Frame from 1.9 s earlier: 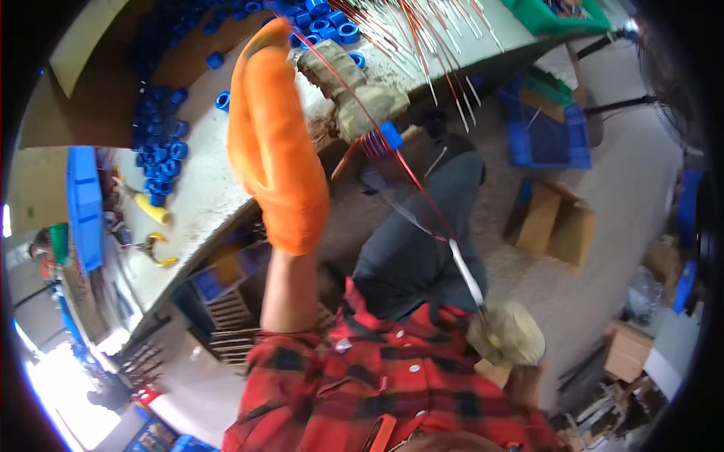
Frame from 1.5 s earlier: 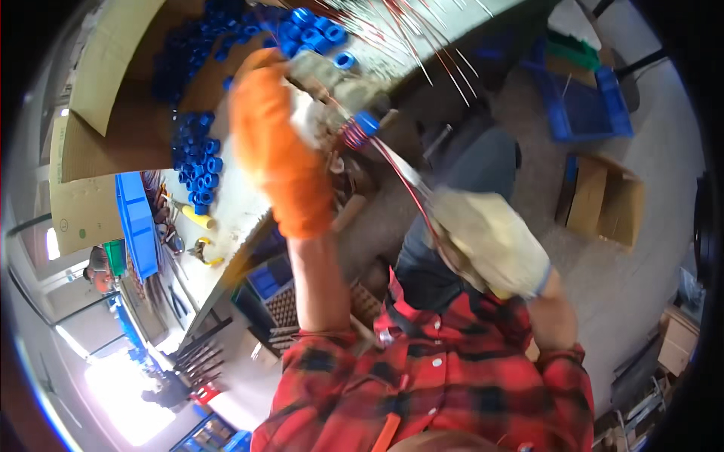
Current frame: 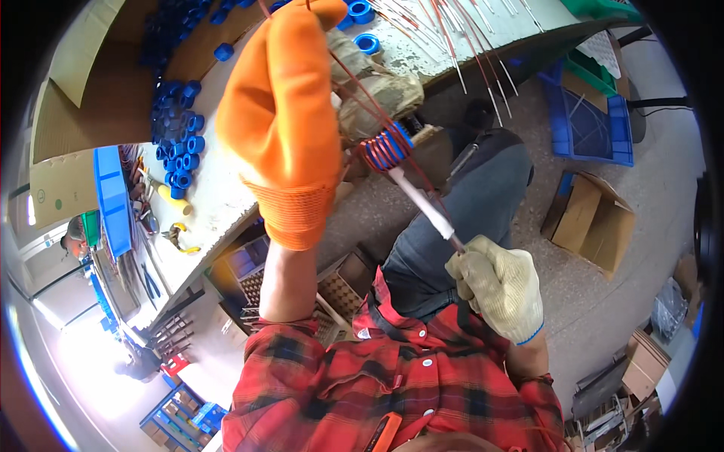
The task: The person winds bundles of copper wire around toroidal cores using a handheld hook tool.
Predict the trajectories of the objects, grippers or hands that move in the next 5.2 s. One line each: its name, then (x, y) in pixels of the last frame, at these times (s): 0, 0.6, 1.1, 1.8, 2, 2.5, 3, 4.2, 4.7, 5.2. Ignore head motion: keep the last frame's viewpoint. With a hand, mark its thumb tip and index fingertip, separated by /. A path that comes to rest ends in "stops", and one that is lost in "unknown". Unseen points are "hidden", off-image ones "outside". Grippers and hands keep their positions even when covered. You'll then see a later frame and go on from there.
hook tool with white-wrapped shaft: (447, 234) (470, 292) (487, 300) (454, 214) (477, 217) (485, 219) (523, 109) (510, 136) (510, 220) (487, 247)
blue toroidal core: (388, 146) (388, 146) (388, 146) (394, 135) (396, 131) (402, 121) (422, 164) (415, 128) (386, 146) (386, 146)
copper wire bundle: (385, 133) (392, 130) (394, 179) (475, 103) (498, 111) (441, 145) (384, 181) (384, 161) (374, 151) (373, 143)
left hand: (274, 26)/(306, 10) (368, 4)/outside (381, 165)/(287, 18) (411, 156)/(433, 96) (421, 155)/(445, 105) (401, 133)/(392, 80) (372, 193)/(381, 152) (404, 176)/(365, 141) outside outside
right hand: (460, 261)/(459, 275) (483, 304)/(475, 322) (510, 323)/(498, 360) (471, 245)/(470, 249) (495, 235)/(484, 253) (494, 254)/(488, 256) (469, 151)/(492, 137) (491, 148)/(472, 130) (499, 242)/(514, 239) (479, 296)/(483, 293)

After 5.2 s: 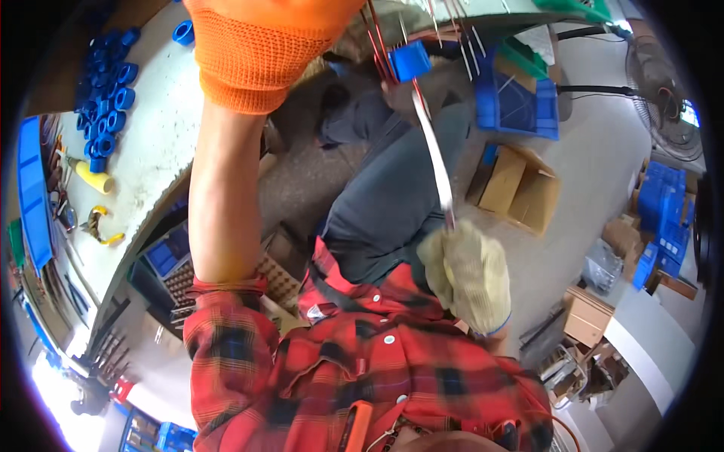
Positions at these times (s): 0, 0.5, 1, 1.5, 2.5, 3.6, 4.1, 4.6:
hook tool with white-wrapped shaft: (446, 203) (452, 129) (455, 151) (485, 164) (413, 131) (416, 143) (415, 178) (440, 187)
copper wire bundle: (385, 62) (409, 63) (396, 73) (407, 90) (377, 74) (376, 81) (380, 103) hidden
right hand: (446, 253)/(445, 251) (450, 159)/(462, 169) (459, 191)/(466, 192) (454, 178)/(476, 156) (423, 167)/(431, 174) (425, 178)/(426, 188) (441, 252)/(440, 278) (440, 218)/(439, 240)

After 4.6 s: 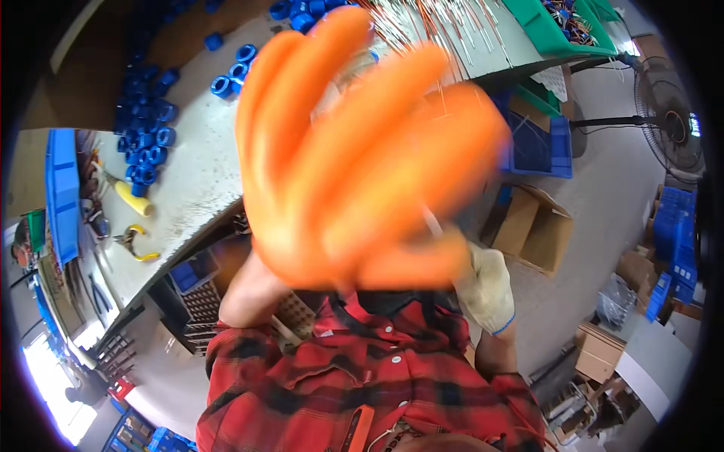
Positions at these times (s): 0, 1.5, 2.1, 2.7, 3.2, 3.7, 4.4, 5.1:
hook tool with white-wrapped shaft: (437, 229) (446, 209) (585, 50) (412, 232) (401, 230) (395, 264) (451, 180) (504, 90)
blue toroidal core: (383, 158) (383, 158) (506, 47) hidden hidden hidden hidden hidden
copper wire bundle: hidden (372, 145) (500, 54) hidden hidden hidden hidden hidden
blue toroidal core: hidden hidden (202, 117) (283, 133) (372, 160) (384, 159) stops
metal vise handle: hidden (427, 192) (400, 194) (374, 196) (362, 205) (368, 212) (394, 197) (429, 177)
left hand: (402, 114)/(354, 89) (209, 121)/(191, 83) (209, 125)/(196, 100) (287, 148)/(258, 107) (367, 177)/(362, 144) (372, 194)/(348, 125) (409, 177)/(415, 144) (387, 266)/(381, 229)
right hand: (436, 257)/(437, 275) (457, 226)/(443, 252) (517, 70)/(517, 77) (426, 247)/(422, 266) (419, 245)/(415, 269) (412, 275)/(415, 282) (437, 213)/(431, 233) (479, 127)/(475, 127)

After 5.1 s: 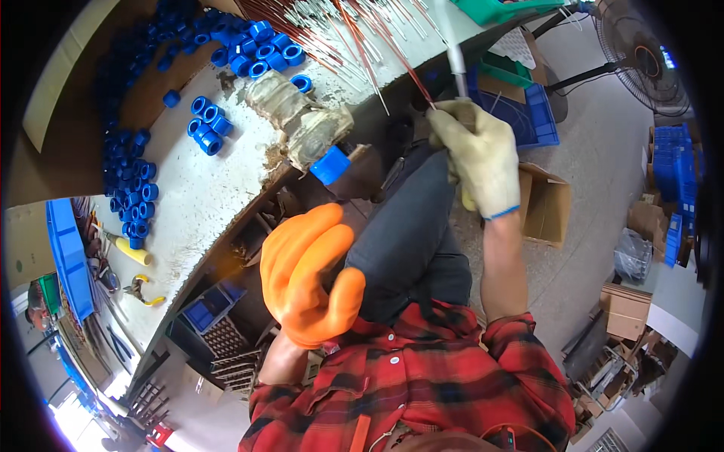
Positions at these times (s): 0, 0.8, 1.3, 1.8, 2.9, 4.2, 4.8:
hook tool with white-wrapped shaft: (458, 70) (450, 278) (402, 228) (410, 228) (373, 128) (248, 249) (452, 204)
copper wire bundle: (396, 51) (329, 256) (343, 214) (362, 229) (361, 162) hidden (314, 146)
left hand: (360, 268)/(343, 232) (235, 238)/(239, 197) (336, 215)/(357, 201) (258, 218)/(262, 185) (279, 175)/(282, 163) (311, 185)/(292, 197) (316, 181)/(299, 186)
right hand: (439, 113)/(438, 115) (451, 291)/(447, 275) (384, 258)/(388, 258) (367, 246)/(372, 238) (377, 173)/(396, 158) (298, 220)/(304, 209) (447, 229)/(441, 244)

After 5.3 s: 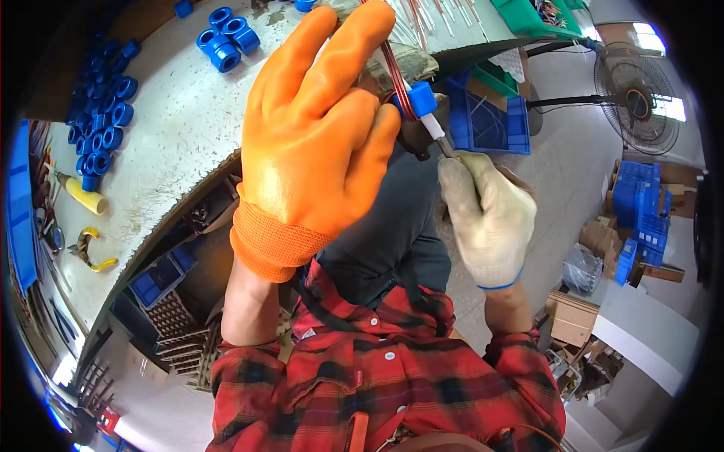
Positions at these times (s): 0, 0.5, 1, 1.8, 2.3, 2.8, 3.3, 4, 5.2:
hook tool with white-wrapped shaft: (440, 138) (429, 140) (441, 146) (432, 130) (461, 290) (447, 153) (463, 282) (482, 284) (467, 275)
copper wire bundle: (398, 85) (387, 83) (395, 77) (391, 85) (389, 105) (409, 99) (384, 112) (406, 185) (398, 102)
left hand: (381, 118)/(358, 117) (376, 121)/(354, 119) (379, 116)/(357, 116) (381, 113)/(359, 112) (381, 114)/(356, 111) (381, 116)/(362, 115) (370, 113)/(349, 115) (431, 148)/(444, 121) outside
right hand: (437, 168)/(447, 166) (441, 171)/(448, 171) (446, 180)/(452, 175) (451, 164)/(443, 169) (478, 299)/(471, 313) (454, 185)/(456, 199) (476, 296)/(469, 300) (493, 294)/(485, 316) (481, 293)/(477, 307)

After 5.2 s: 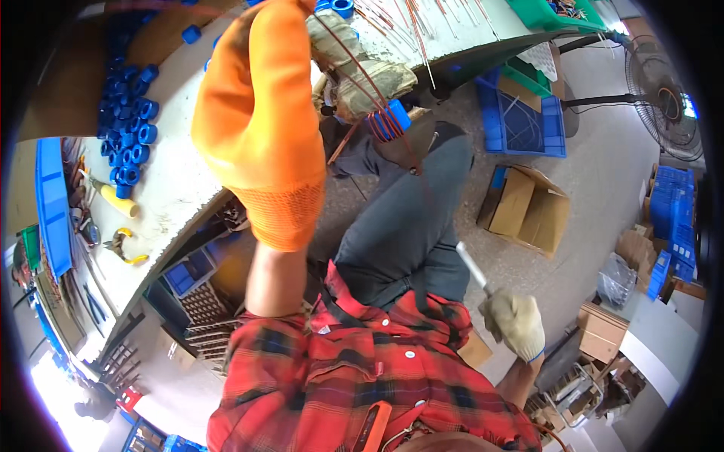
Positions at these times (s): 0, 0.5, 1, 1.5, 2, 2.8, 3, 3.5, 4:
hook tool with white-wrapped shaft: (483, 282) (483, 282) (476, 277) (440, 191) (451, 262) (413, 225) (410, 183) (445, 284) (432, 268)
copper wire bundle: (381, 113) (386, 109) (358, 150) (390, 101) (382, 113) (370, 100) (383, 98) (396, 110) (341, 163)
left hand: outside outside (389, 114)/(421, 41) outside outside outside outside outside (361, 68)/outside
right hand: (495, 302)/(490, 316) (489, 307)/(486, 322) (496, 290)/(487, 302) (449, 215)/(450, 218) (473, 280)/(465, 306) (423, 247)/(423, 252) (422, 216)/(420, 226) (457, 293)/(455, 309) (448, 284)/(436, 305)

